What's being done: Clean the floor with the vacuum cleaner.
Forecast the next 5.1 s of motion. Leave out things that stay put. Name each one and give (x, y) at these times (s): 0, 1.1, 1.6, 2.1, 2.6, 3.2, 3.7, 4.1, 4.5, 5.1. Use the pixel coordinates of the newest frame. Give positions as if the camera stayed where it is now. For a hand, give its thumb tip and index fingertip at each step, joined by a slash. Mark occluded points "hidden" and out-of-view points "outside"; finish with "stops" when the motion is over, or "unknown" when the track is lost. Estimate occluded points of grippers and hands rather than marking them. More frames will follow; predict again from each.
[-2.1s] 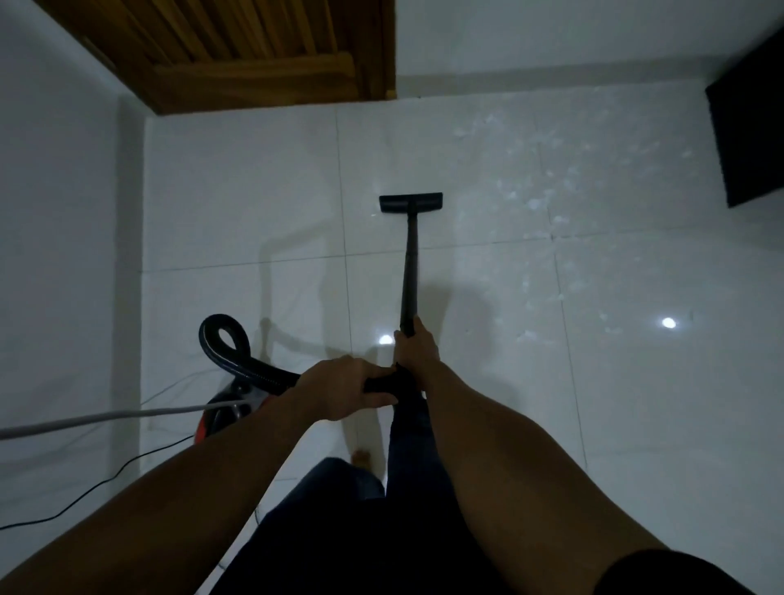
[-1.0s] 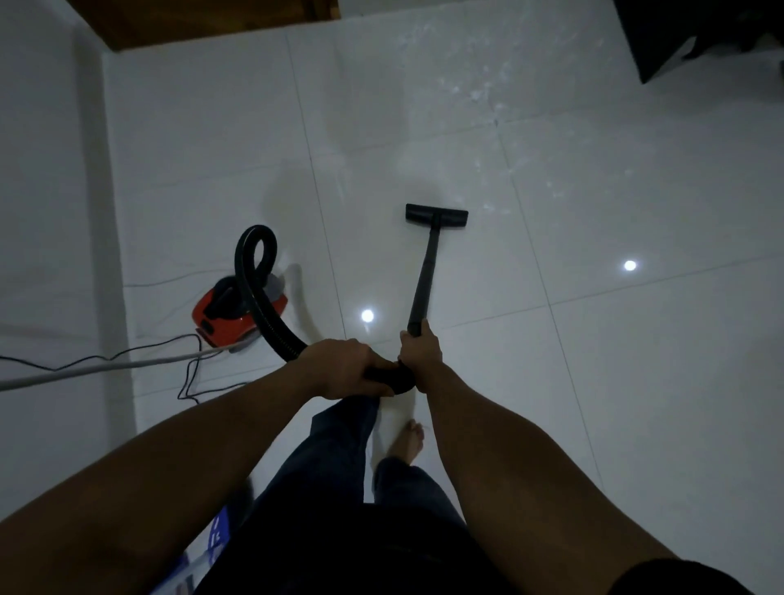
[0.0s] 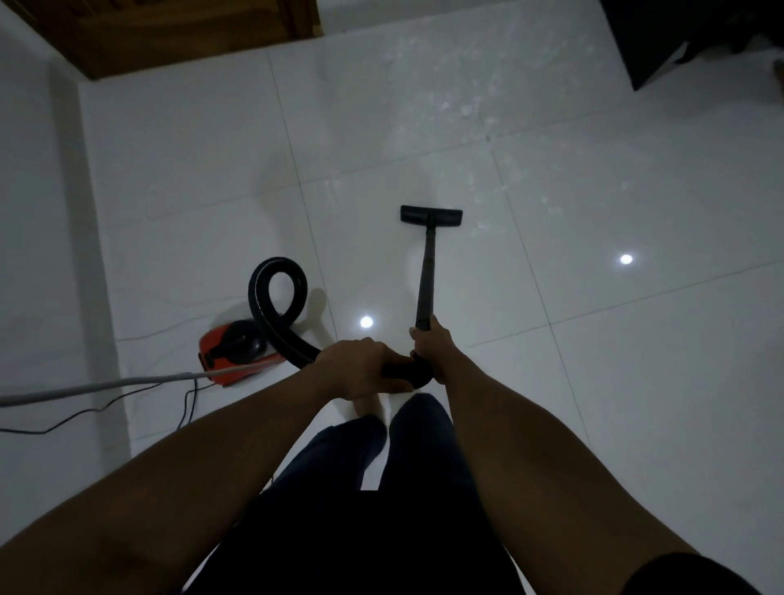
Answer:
vacuum cleaner with black wand and hose: (426, 290) (437, 97) (402, 21) outside outside outside outside outside (383, 10) (465, 122)
left hand: (411, 381)/(412, 361) (456, 148)/(455, 147) (407, 69)/(392, 87) outside/(355, 8) outside outside outside outside (394, 39)/(380, 54) (482, 187)/(472, 184)
right hand: (410, 329)/(421, 318) (428, 158)/(437, 153) (398, 80)/(411, 76) (354, 21)/(365, 22) (356, 12)/(370, 10) (363, 1)/outside (336, 1)/(340, 2) (346, 18)/(352, 17) (379, 68)/(386, 70) (453, 181)/(461, 173)

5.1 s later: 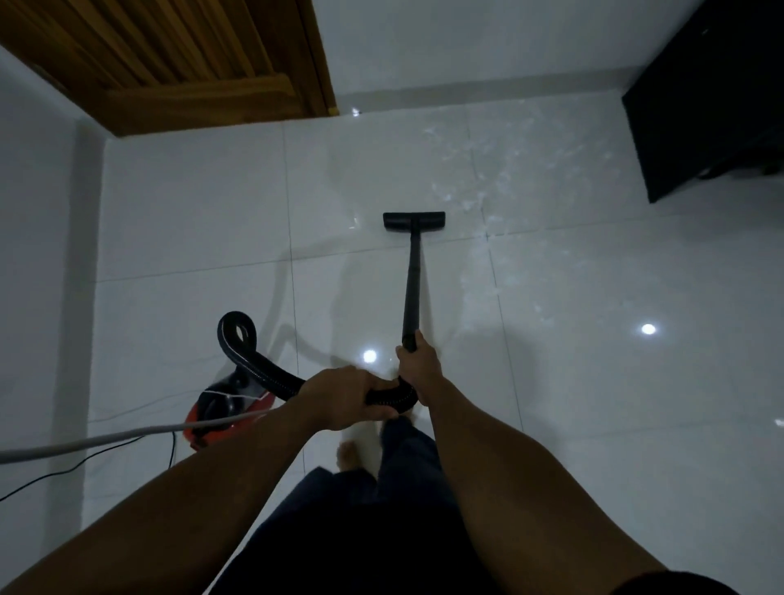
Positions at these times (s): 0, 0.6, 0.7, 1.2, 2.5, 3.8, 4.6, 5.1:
vacuum cleaner with black wand and hose: (412, 299) (413, 506) (415, 549) outside (509, 390) (433, 192) (446, 95) (457, 80)
left hand: (397, 407)/(397, 386) outside outside outside (524, 521)/(518, 496) (427, 271)/(427, 266) (449, 154)/(444, 153) (450, 133)/(445, 133)
right hand: (398, 347)/(414, 329) (391, 531)/(409, 502) (391, 568)/(407, 540) outside/(423, 594) (488, 431)/(501, 403) (425, 244)/(437, 233) (439, 146)/(449, 138) (446, 131)/(457, 127)

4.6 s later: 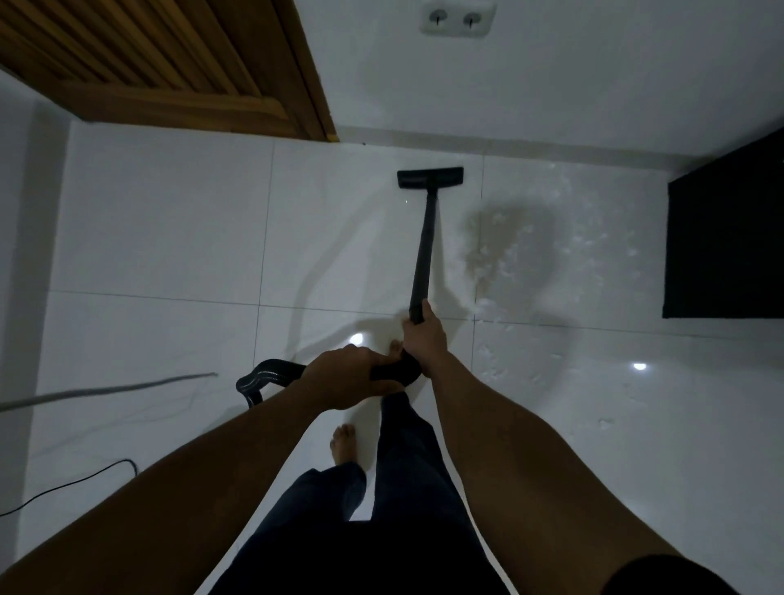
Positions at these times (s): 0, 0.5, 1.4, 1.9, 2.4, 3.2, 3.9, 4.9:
vacuum cleaner with black wand and hose: (424, 265) (444, 244) (420, 252) (392, 392) (415, 538) outside outside outside
left hand: (398, 381)/(399, 357) (405, 353)/(408, 328) (395, 364)/(401, 340) (343, 538)/(355, 499) outside outside outside outside
right hand: (407, 317)/(425, 296) (419, 300)/(438, 283) (406, 303)/(424, 285) (376, 417)/(390, 405) (384, 558)/(414, 528) outside unknown

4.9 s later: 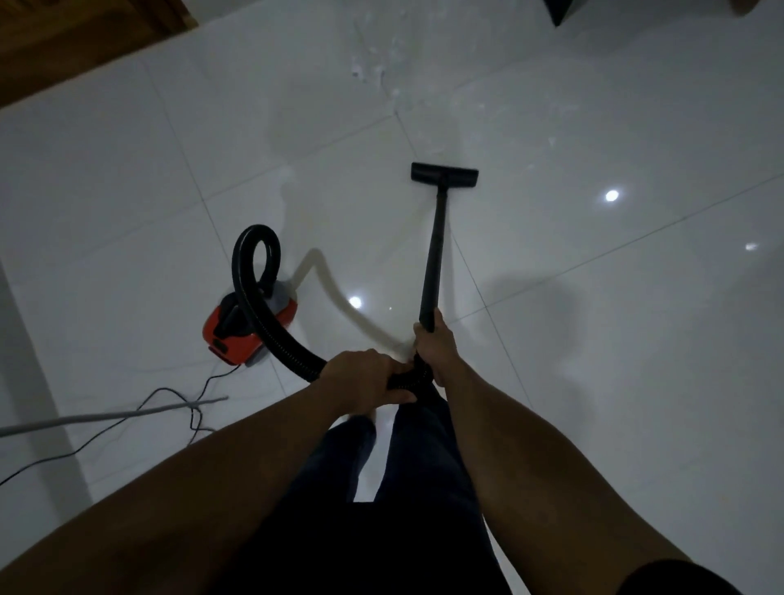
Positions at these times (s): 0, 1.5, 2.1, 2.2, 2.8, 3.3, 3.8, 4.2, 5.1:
vacuum cleaner with black wand and hose: (432, 272) (366, 58) outside outside outside outside outside (359, 34) outside
left hand: (415, 393)/(410, 370) (380, 141)/(378, 141) (337, 44)/(345, 38) (343, 29)/(348, 25) outside outside (312, 33)/(321, 21) (318, 101)/(336, 90) (347, 30)/(358, 25)
right hand: (414, 326)/(425, 312) (374, 122)/(388, 107) (347, 44)/(364, 34) (351, 35)/(366, 26) outside outside (319, 42)/(343, 8) (352, 133)/(373, 114) (367, 81)/(383, 68)

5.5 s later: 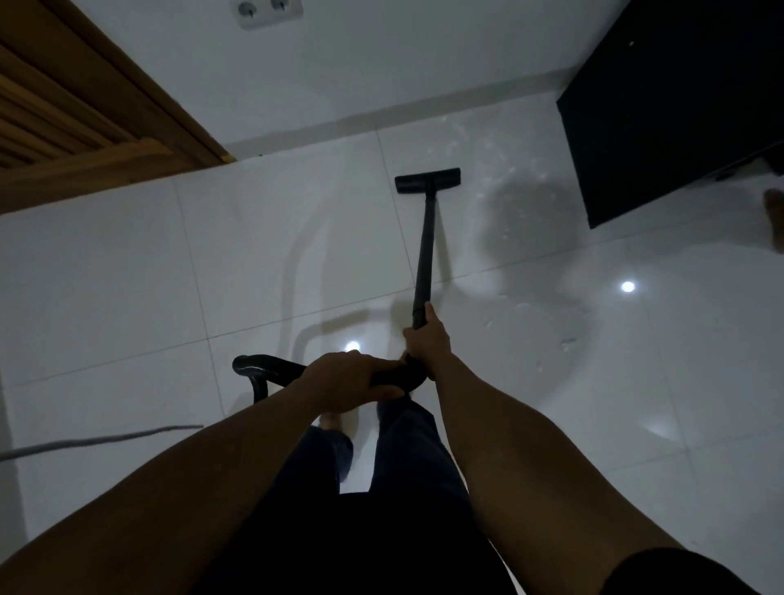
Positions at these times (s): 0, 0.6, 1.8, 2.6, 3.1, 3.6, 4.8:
vacuum cleaner with black wand and hose: (424, 270) (433, 184) (433, 246) (431, 418) (369, 468) (363, 472) (494, 284)
left hand: (400, 385)/(404, 355) (405, 282)/(413, 259) (399, 349)/(410, 322) (356, 564)/(387, 509) outside/(313, 573) outside/(316, 558) (462, 388)/(471, 359)
right hand: (413, 332)/(432, 300) (416, 252)/(437, 226) (414, 306)/(438, 279) (395, 458)/(427, 429) (351, 486)/(367, 462) (351, 494)/(354, 480) (461, 327)/(480, 314)

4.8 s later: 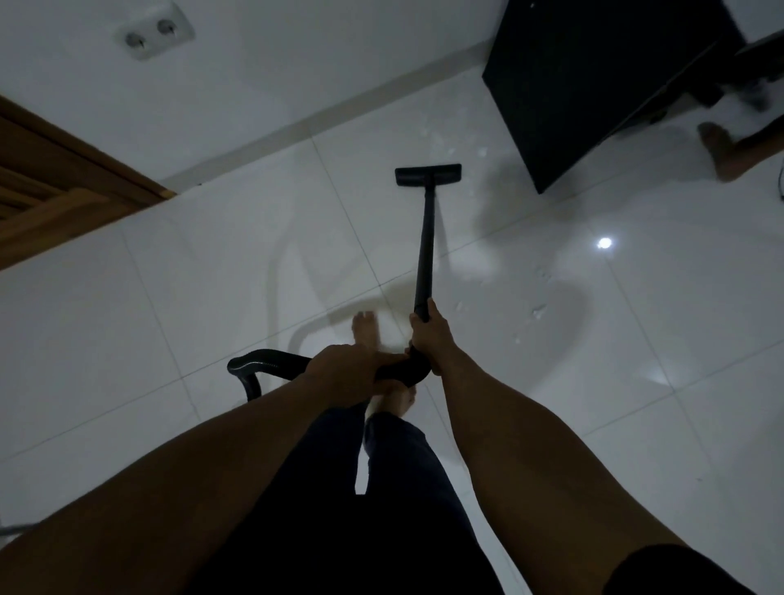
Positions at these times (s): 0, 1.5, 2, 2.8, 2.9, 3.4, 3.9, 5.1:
vacuum cleaner with black wand and hose: (425, 265) (435, 194) (471, 342) (487, 304) (487, 283) (476, 170) (460, 110) (484, 188)
left hand: (403, 375)/(411, 344) (402, 309)/(409, 283) (417, 462)/(433, 424) (451, 412)/(456, 389) (455, 388)/(458, 368) (450, 267)/(451, 250) (444, 195)/(441, 189) (432, 278)/(448, 263)
right hand: (406, 315)/(426, 298) (418, 252)/(438, 233) (448, 375)/(468, 356) (456, 348)/(478, 329) (455, 330)/(477, 312) (456, 233)/(473, 216) (446, 174)/(463, 156) (459, 248)/(479, 235)

